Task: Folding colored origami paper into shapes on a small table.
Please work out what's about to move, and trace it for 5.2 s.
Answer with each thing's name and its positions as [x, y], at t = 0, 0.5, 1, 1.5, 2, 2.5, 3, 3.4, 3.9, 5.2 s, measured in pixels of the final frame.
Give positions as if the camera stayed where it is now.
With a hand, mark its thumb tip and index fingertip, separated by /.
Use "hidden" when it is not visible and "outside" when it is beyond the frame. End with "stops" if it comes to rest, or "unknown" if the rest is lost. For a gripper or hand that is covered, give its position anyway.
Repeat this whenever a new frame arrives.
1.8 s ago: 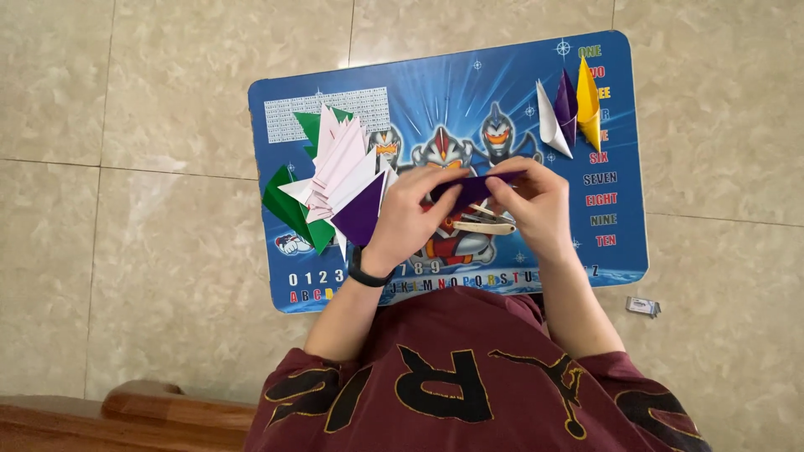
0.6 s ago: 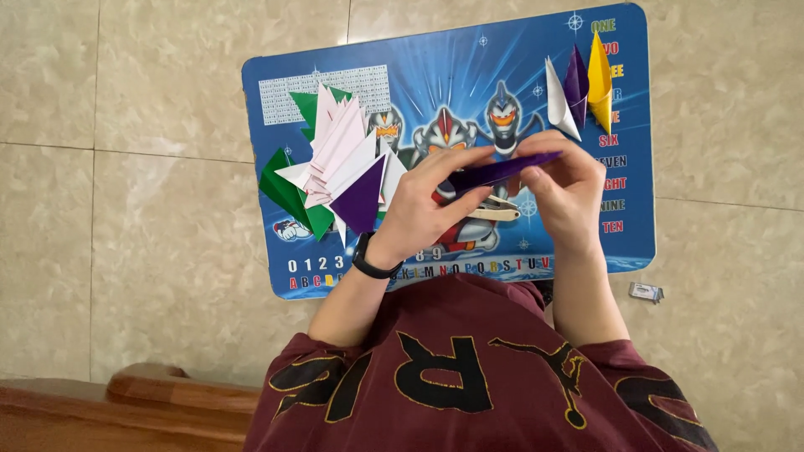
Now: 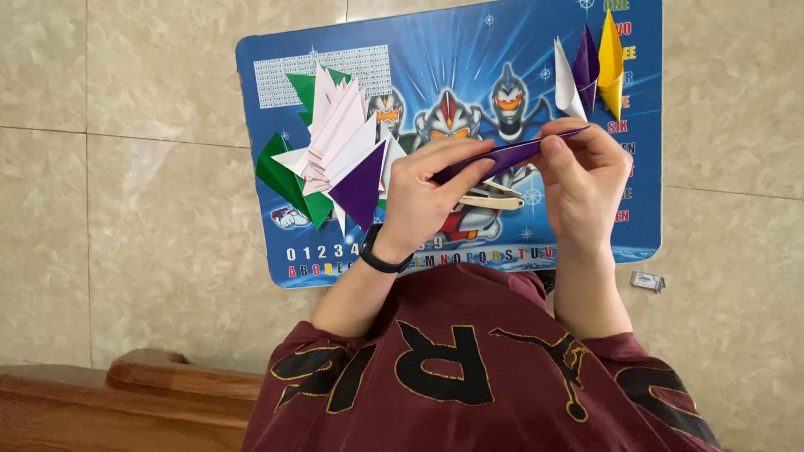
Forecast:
purple origami paper: [505, 158] [506, 163] [511, 167] [510, 171] [511, 172] [510, 176] [500, 163] [513, 167] stops
left hand: [491, 164]/[493, 144] [487, 168]/[493, 152] [496, 177]/[498, 153] [492, 178]/[498, 159] [485, 182]/[495, 156] [482, 185]/[490, 162] [473, 177]/[482, 154] [490, 176]/[494, 155] [490, 178]/[492, 160] [502, 167]/[509, 162]
right hand: [551, 140]/[546, 134] [552, 136]/[550, 130] [561, 133]/[556, 129] [573, 135]/[562, 135] [572, 137]/[565, 132] [579, 148]/[574, 141] [632, 124]/[625, 130] [565, 144]/[570, 150] [565, 142]/[568, 148] [544, 141]/[547, 143]

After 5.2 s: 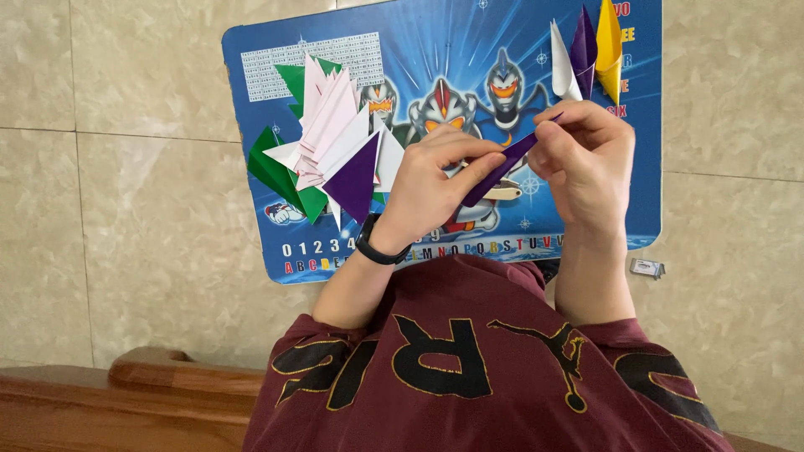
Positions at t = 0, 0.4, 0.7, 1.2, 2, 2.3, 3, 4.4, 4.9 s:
purple origami paper: [507, 159] [508, 160] [503, 152] [507, 151] [477, 172] [458, 123] [467, 134] [476, 122] [492, 102]
left hand: [496, 155]/[504, 149] [499, 155]/[504, 150] [496, 151]/[499, 146] [501, 156]/[498, 150] [507, 125]/[501, 115] [446, 58]/[447, 59] [449, 64]/[454, 48] [425, 80]/[448, 85] [426, 68]/[449, 69]
right hand: [541, 125]/[544, 127] [554, 116]/[551, 126] [537, 121]/[533, 128] [529, 117]/[535, 135] [495, 145]/[500, 157] [475, 179]/[477, 182] [487, 145]/[490, 144] [484, 166]/[485, 172] [511, 123]/[506, 120]

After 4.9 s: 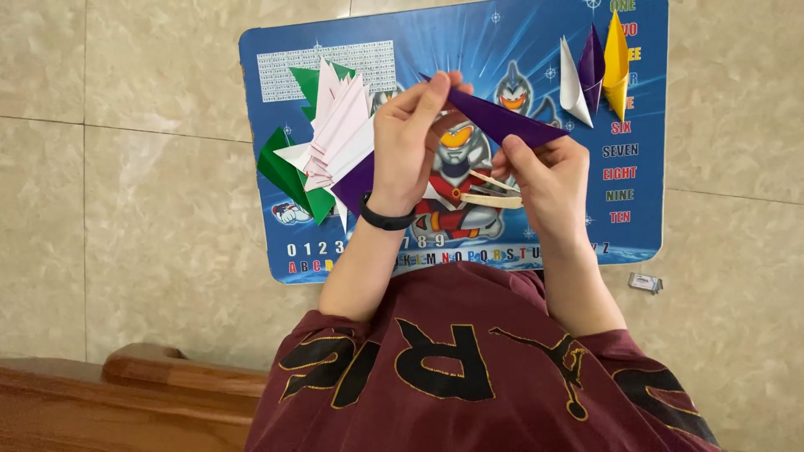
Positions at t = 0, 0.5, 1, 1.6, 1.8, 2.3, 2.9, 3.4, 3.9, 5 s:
purple origami paper: [498, 122] [506, 118] [509, 136] [480, 154] [479, 149] [495, 132] [475, 167] [458, 167] [460, 179] [468, 161]
left hand: [439, 87]/[459, 89] [490, 102]/[488, 122] [404, 104]/[414, 114] [423, 136]/[429, 145] [408, 131]/[419, 130] [411, 133]/[419, 131] [466, 180]/[470, 164] [463, 166]/[470, 143] [459, 154]/[466, 142] [454, 132]/[459, 128]
right hand: [514, 143]/[509, 140] [494, 138]/[495, 155] [505, 152]/[503, 165] [485, 173]/[483, 190] [488, 172]/[484, 187] [513, 147]/[509, 161] [488, 181]/[480, 173] [463, 172]/[464, 149] [469, 155]/[471, 150] [489, 141]/[489, 140]

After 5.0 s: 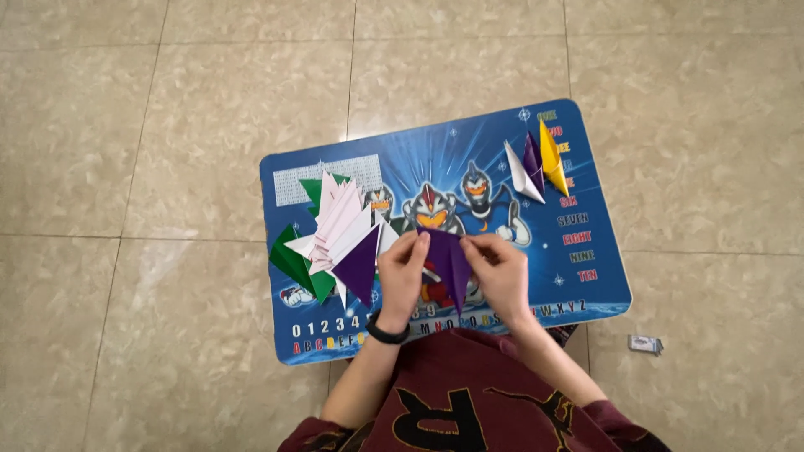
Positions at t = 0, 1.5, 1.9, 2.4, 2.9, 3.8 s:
purple origami paper: [447, 259] [444, 250] [446, 250] [446, 244] [458, 238] [468, 232]
left hand: [432, 237]/[436, 234] [434, 244]/[439, 244] [438, 246]/[440, 248] [438, 246]/[438, 246] [444, 246]/[443, 243] [453, 251]/[451, 238]
right hand: [462, 243]/[462, 242] [451, 259]/[449, 258] [457, 251]/[451, 247] [455, 255]/[452, 246] [454, 252]/[456, 249] [457, 241]/[489, 228]

